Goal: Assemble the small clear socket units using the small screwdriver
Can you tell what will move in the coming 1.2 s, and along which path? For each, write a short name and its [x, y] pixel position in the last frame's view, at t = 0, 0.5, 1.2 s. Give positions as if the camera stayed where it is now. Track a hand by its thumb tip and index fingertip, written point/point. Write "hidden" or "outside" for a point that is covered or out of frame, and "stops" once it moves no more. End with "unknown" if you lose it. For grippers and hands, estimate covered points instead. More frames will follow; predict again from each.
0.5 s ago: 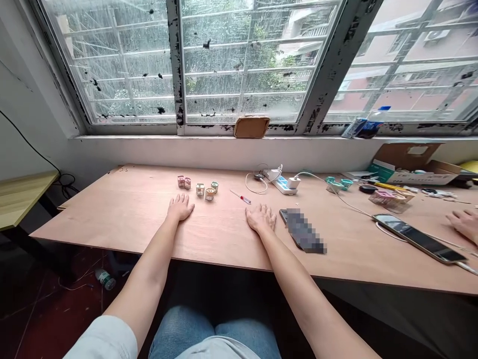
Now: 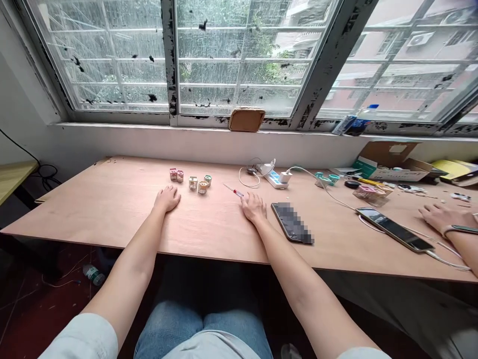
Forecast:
left hand: [180, 195]/[178, 192] [174, 189]/[174, 184] [176, 189]/[174, 183]

